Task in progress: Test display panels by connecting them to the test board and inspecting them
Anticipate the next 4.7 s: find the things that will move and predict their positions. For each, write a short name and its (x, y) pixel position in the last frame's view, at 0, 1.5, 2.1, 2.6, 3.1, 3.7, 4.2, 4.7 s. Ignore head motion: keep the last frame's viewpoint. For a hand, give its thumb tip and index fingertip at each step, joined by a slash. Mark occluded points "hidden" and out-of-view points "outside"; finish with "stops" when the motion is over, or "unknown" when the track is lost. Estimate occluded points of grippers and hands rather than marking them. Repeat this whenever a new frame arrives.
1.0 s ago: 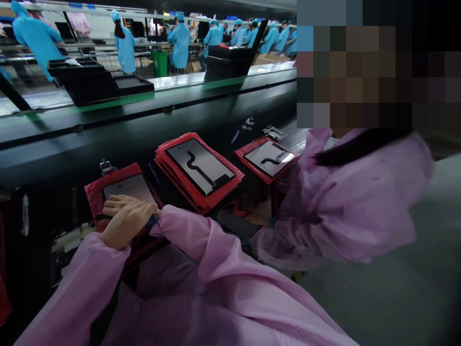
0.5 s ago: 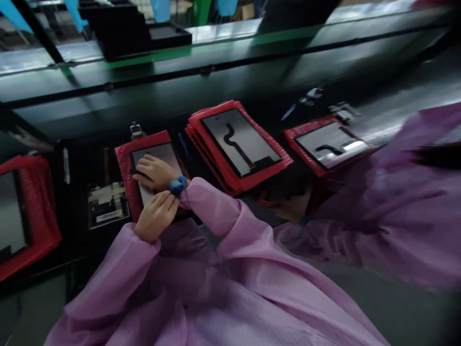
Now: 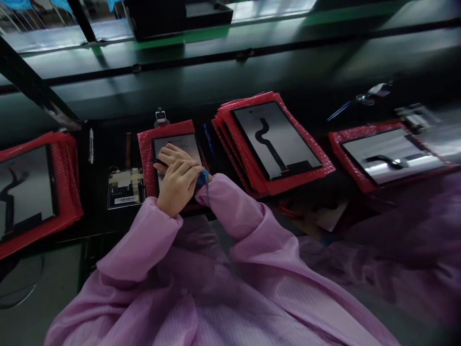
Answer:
blue pen: (209, 139) (209, 139) (209, 139) (243, 152) (271, 145) (210, 178) (207, 197) (208, 201)
blue pen cap: hidden hidden hidden hidden hidden (209, 189) (211, 201) (204, 207)
left hand: (307, 174)/(313, 169) (318, 183)/(317, 180) (308, 185)/(313, 179) (230, 151)/(237, 150) (237, 156)/(244, 154) (266, 171)/(273, 161) (277, 179)/(276, 174) (280, 183)/(267, 188)

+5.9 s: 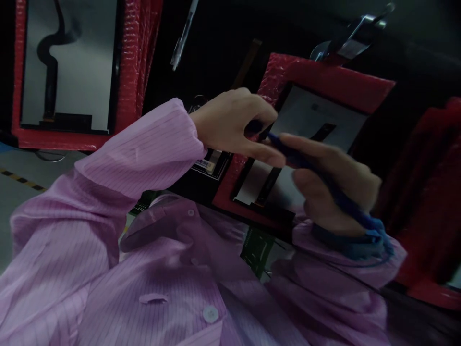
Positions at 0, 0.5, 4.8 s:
blue pen: (324, 181) (344, 193) hidden
blue pen cap: (256, 128) (232, 42) hidden
left hand: (397, 148)/(350, 143) (328, 2)/(344, 41) unknown
right hand: (390, 172)/(389, 136) (365, 154)/(370, 148) unknown

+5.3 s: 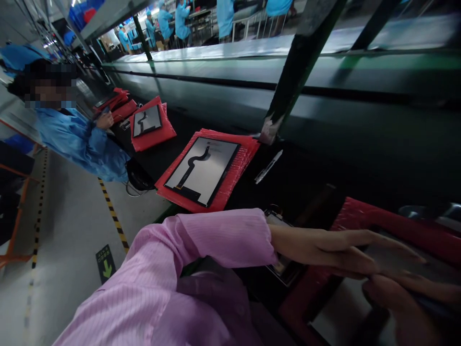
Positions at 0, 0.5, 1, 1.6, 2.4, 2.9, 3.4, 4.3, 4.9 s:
orange test board ribbon cable: hidden (305, 152) (332, 134) (332, 154) (338, 140) (348, 168) (346, 182) (345, 191) (347, 193)
left hand: outside (424, 210)/(430, 190) (407, 207)/(431, 187) (443, 205)/outside outside/(445, 182) outside/(448, 225) (460, 247)/(446, 250) outside/(443, 260) (460, 260)/(440, 261)

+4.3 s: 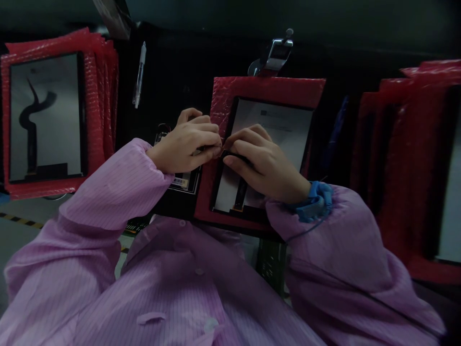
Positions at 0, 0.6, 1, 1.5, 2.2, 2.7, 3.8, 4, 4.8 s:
display panel with black flex cable: (262, 159) (262, 159) (262, 159) (262, 159) (262, 159) (262, 159) (262, 159) (262, 159) (152, 83)
orange test board ribbon cable: (218, 148) (221, 149) (223, 148) (221, 149) (216, 149) (215, 151) (20, 107) stops
left hand: (328, 151)/(322, 159) (327, 152)/(320, 160) (329, 151)/(320, 161) (329, 154)/(317, 160) (333, 155)/(327, 159) (332, 156)/(322, 159) (295, 185)/(297, 168) (293, 190)/(300, 175) (325, 190)/(319, 179)
right hand: (328, 161)/(331, 165) (327, 162)/(330, 166) (327, 162)/(330, 167) (326, 160)/(329, 166) (325, 162)/(327, 163) (322, 166)/(324, 165) (401, 102)/(368, 115) (401, 150)/(383, 142) (453, 260)/(450, 195)

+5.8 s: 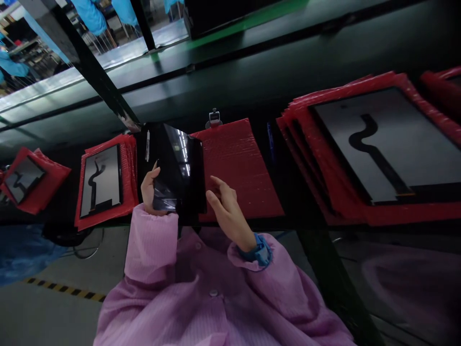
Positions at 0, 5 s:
display panel with black flex cable: (171, 168) (223, 172)
left hand: (269, 169)/(272, 169) (286, 174)/(297, 181)
right hand: (315, 191)/(315, 179) (374, 230)/(369, 229)

